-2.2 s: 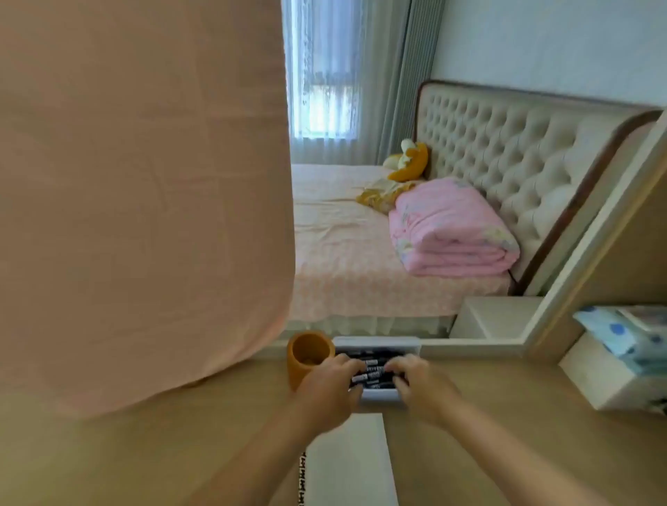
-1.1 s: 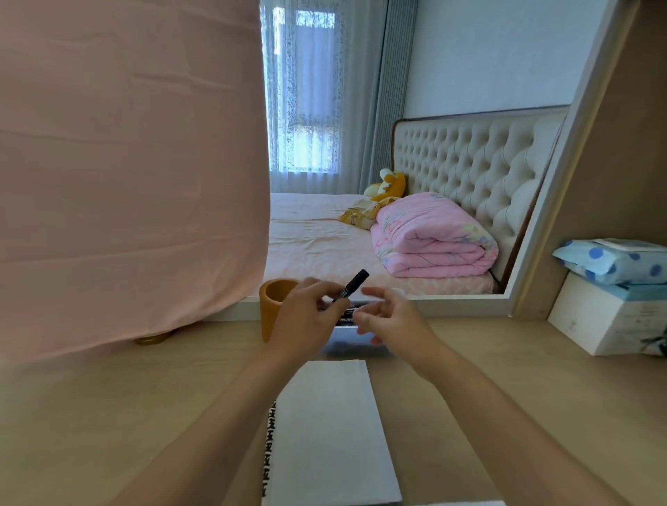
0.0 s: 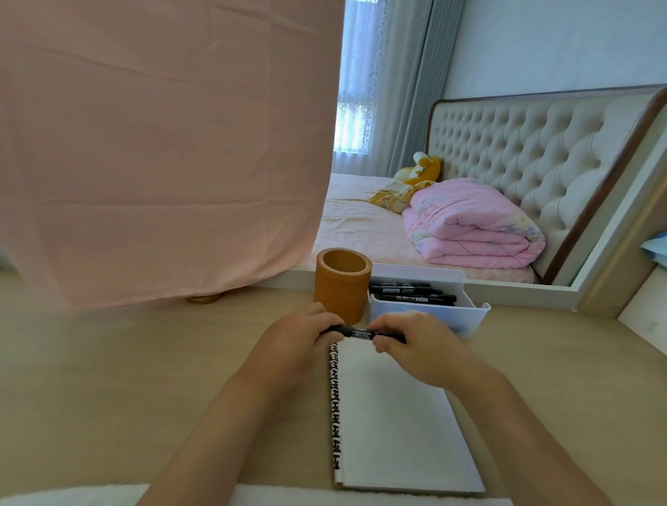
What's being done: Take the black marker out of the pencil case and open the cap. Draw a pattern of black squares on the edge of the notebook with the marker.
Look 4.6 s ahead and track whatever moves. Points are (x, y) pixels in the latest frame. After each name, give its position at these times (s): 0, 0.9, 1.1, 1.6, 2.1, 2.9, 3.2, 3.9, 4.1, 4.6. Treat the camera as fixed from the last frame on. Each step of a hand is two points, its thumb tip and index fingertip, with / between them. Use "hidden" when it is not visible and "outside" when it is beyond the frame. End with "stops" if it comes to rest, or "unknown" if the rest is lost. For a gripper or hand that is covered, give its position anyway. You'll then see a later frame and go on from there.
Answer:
black marker: (363, 334) (359, 339) (359, 336) (372, 327) (386, 334) (383, 319) (377, 330) stops
left hand: (343, 329)/(351, 324) (356, 333)/(352, 344) (353, 330)/(346, 350) (310, 340)/(310, 331) (350, 356)/(342, 324) (345, 369)/(350, 344) stops
right hand: (371, 335)/(366, 338) (356, 339)/(354, 347) (356, 339)/(357, 338) (376, 331)/(360, 300) (386, 334)/(361, 309) (359, 327)/(358, 328) (352, 335)/(355, 336) (352, 339)/(360, 341) stops

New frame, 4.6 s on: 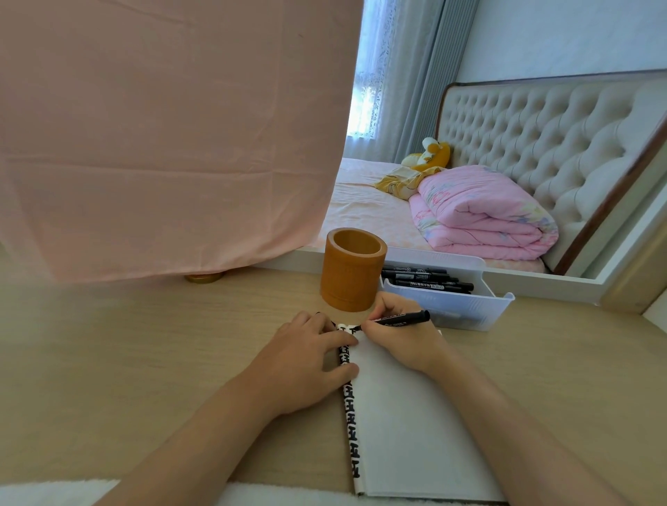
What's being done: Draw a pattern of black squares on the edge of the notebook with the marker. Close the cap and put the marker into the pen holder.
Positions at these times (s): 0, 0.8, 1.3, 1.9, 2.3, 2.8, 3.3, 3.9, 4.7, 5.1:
black marker: (395, 320) (407, 313) (388, 309) (366, 306) (361, 308) (355, 308) (362, 305) (346, 231) (343, 239) (343, 239)
left hand: (359, 361)/(362, 329) (361, 362)/(363, 327) (320, 320)/(328, 305) (322, 306)/(332, 298) (329, 306)/(340, 300) (343, 306)/(353, 314) (341, 306)/(345, 293) (364, 350)/(355, 314) (367, 348)/(360, 309) (367, 347)/(360, 310)
right hand: (365, 324)/(374, 327) (373, 313)/(381, 318) (378, 313)/(358, 290) (367, 309)/(361, 297) (366, 310)/(357, 301) (353, 312)/(353, 304) (361, 302)/(355, 300) (343, 232)/(346, 227) (403, 272)/(395, 266) (404, 273)/(397, 269)

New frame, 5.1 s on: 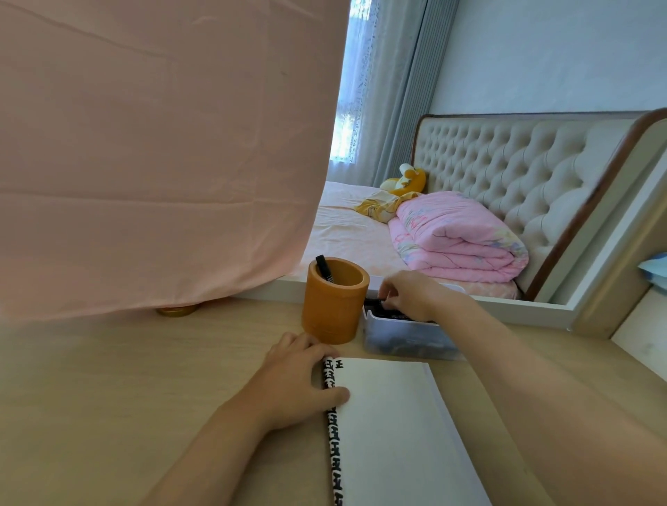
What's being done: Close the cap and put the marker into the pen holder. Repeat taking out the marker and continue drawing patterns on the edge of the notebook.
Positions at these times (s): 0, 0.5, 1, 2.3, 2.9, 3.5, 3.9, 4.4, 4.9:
black marker: (388, 309) (369, 351) (354, 339) (348, 348) (365, 327) (395, 346) (387, 352) stops
left hand: (350, 384)/(343, 343) (344, 355)/(346, 323) (330, 341)/(337, 333) (336, 347)/(338, 359) (300, 349)/(303, 331) (346, 374)/(349, 346) (348, 373)/(346, 351) stops
right hand: (386, 303)/(379, 298) (370, 351)/(354, 340) (360, 346)/(360, 334) (347, 347)/(343, 347) (373, 337)/(357, 317) (370, 346)/(362, 340) (355, 357)/(366, 360) (350, 358)/(363, 361) (351, 361)/(364, 363)

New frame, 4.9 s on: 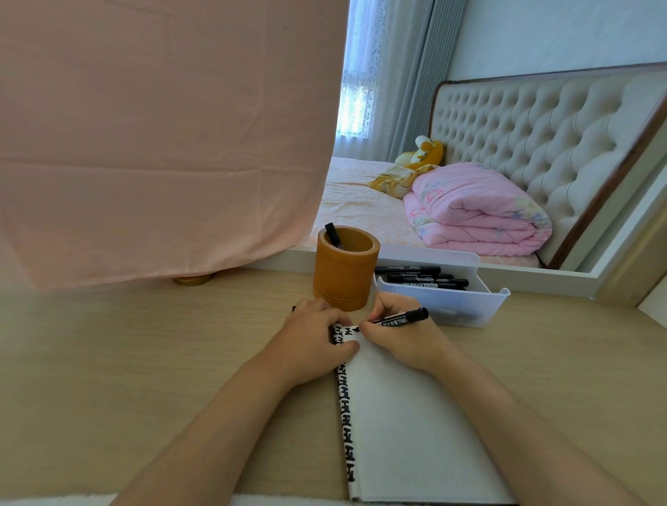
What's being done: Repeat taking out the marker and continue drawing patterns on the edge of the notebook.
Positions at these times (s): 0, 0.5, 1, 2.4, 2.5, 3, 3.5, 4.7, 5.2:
black marker: (394, 320) (394, 319) (397, 319) (361, 305) (363, 306) (354, 303) (351, 306) (340, 234) (337, 235)
left hand: (360, 338)/(356, 317) (360, 338)/(356, 318) (359, 339)/(355, 318) (326, 310)/(332, 300) (326, 309)/(334, 300) (338, 304)/(348, 305) (344, 309)/(357, 306) (358, 338)/(355, 311) (358, 338)/(354, 311)
right hand: (361, 326)/(374, 327) (362, 325)/(374, 327) (364, 330)/(374, 330) (365, 309)/(355, 294) (366, 309)/(355, 295) (364, 301)/(356, 286) (359, 305)/(347, 303) (341, 236)/(348, 231) (396, 274)/(384, 269)

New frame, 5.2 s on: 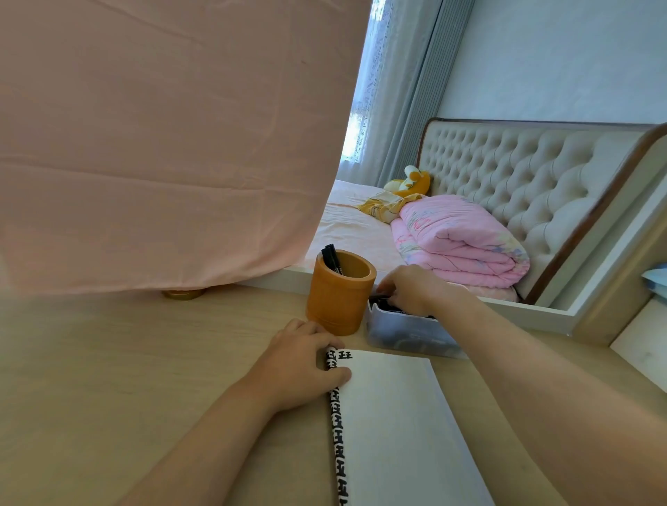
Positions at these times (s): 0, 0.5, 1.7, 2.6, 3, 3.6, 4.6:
black marker: hidden (395, 308) (406, 297) (368, 336) (363, 343) (361, 343) (395, 346)
left hand: (353, 365)/(348, 336) (353, 366)/(349, 337) (355, 342)/(358, 315) (346, 328)/(357, 320) (356, 339)/(364, 334) (351, 334)/(354, 338) (353, 358)/(356, 330)
right hand: (389, 300)/(377, 295) (381, 303)/(379, 303) (405, 297)/(400, 289) (375, 341)/(368, 339) (369, 342)/(361, 346) (367, 343)/(361, 358) (381, 351)/(374, 328)

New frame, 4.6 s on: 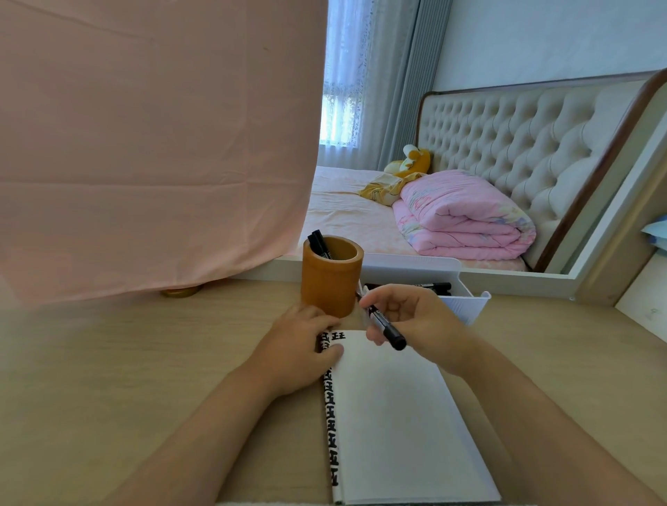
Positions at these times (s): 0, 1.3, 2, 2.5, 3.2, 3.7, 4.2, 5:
black marker: (381, 322) (386, 326) (386, 328) (390, 326) (368, 314) (358, 309) (342, 316) (358, 291)
left hand: (344, 338)/(346, 312) (345, 344)/(346, 322) (344, 345)/(345, 323) (345, 344)/(346, 322) (296, 328)/(298, 321) (310, 314)/(320, 306) (331, 315)/(339, 321) (324, 281)/(335, 267)
right hand: (368, 328)/(359, 307) (356, 329)/(366, 331) (355, 332)/(366, 335) (358, 333)/(368, 335) (374, 307)/(345, 290) (355, 311)/(346, 297) (350, 313)/(342, 306) (362, 294)/(347, 283)

